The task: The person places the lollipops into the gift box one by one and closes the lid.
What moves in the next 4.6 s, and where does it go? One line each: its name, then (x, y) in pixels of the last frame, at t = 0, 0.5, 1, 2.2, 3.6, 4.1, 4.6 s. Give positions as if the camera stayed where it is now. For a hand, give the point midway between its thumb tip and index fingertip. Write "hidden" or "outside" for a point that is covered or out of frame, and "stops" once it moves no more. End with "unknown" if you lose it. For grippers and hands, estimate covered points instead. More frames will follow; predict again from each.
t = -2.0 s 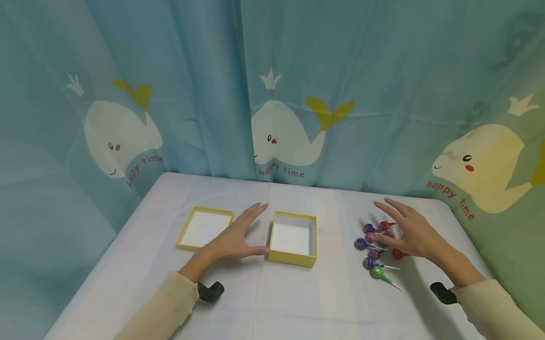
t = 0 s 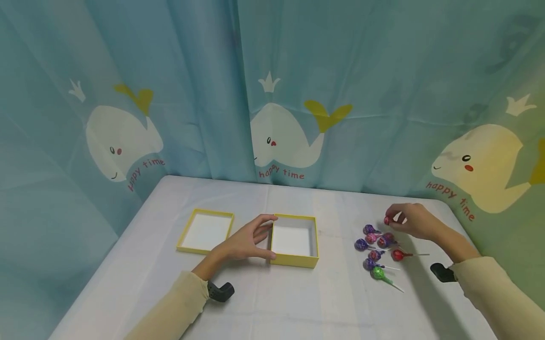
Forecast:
red lollipop: (388, 220) (381, 212) (357, 206) (287, 229) (279, 249) stops
right hand: (389, 224) (381, 215) (357, 209) (286, 232) (279, 253) (283, 246) (306, 234)

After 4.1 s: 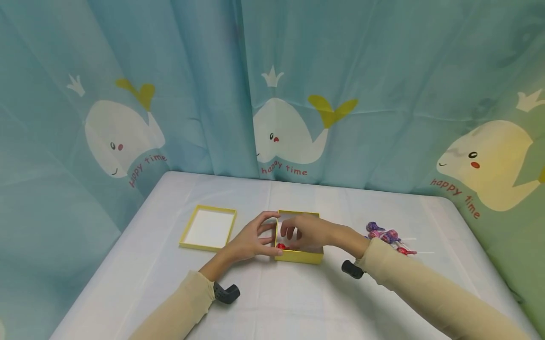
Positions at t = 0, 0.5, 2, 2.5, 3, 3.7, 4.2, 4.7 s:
purple lollipop: (373, 261) (373, 261) (373, 261) (373, 261) (373, 260) (374, 260) (376, 244) (368, 223)
right hand: (286, 244) (309, 232) (370, 257) (370, 262) (373, 263) (374, 264) (375, 248) (364, 229)

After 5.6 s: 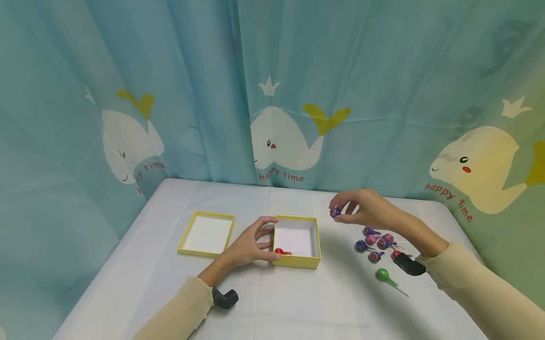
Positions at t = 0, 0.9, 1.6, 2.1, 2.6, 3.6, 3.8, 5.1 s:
purple lollipop: (336, 212) (291, 224) (283, 237) (281, 242) stops
right hand: (332, 217) (290, 229) (281, 242) (279, 245) (278, 246) (285, 240) (288, 238) (338, 240)

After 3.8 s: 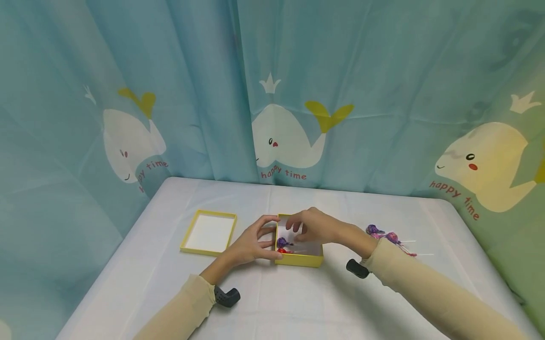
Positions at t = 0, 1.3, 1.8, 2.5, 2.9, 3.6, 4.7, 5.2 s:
green lollipop: (385, 274) (385, 274) (385, 274) (385, 274) (385, 274) (386, 272) (388, 266) (377, 239)
right hand: (290, 237) (341, 239) (371, 255) (386, 273) (384, 275) (384, 276) (386, 269) (376, 243)

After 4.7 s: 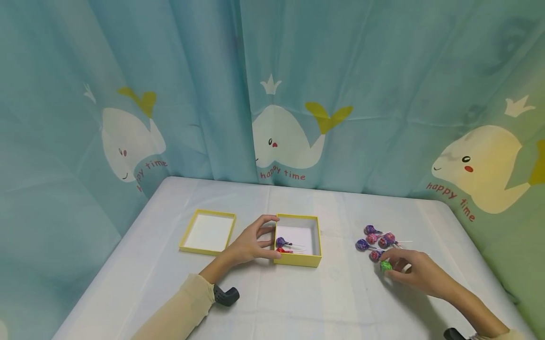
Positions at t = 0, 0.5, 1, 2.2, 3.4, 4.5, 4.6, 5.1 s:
green lollipop: (387, 265) (375, 239) (357, 213) (310, 211) (286, 231) (281, 235) stops
right hand: (384, 269) (374, 243) (358, 217) (309, 213) (284, 234) (280, 237) stops

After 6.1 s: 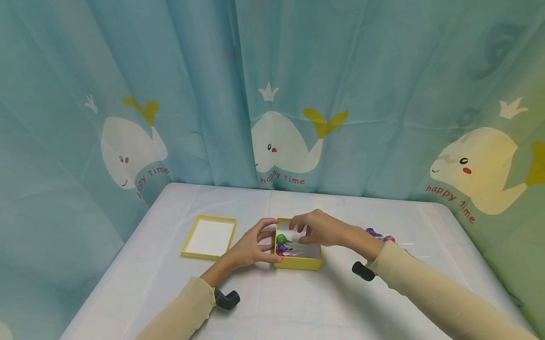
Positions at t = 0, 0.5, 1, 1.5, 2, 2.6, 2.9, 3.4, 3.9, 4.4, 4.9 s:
purple lollipop: (361, 247) (361, 247) (361, 247) (361, 247) (361, 247) (361, 247) (361, 247) (360, 246) (360, 247) (360, 242) (352, 224)
right hand: (294, 239) (308, 232) (334, 227) (354, 230) (358, 238) (359, 248) (361, 250) (361, 250) (361, 250) (359, 246) (351, 230)

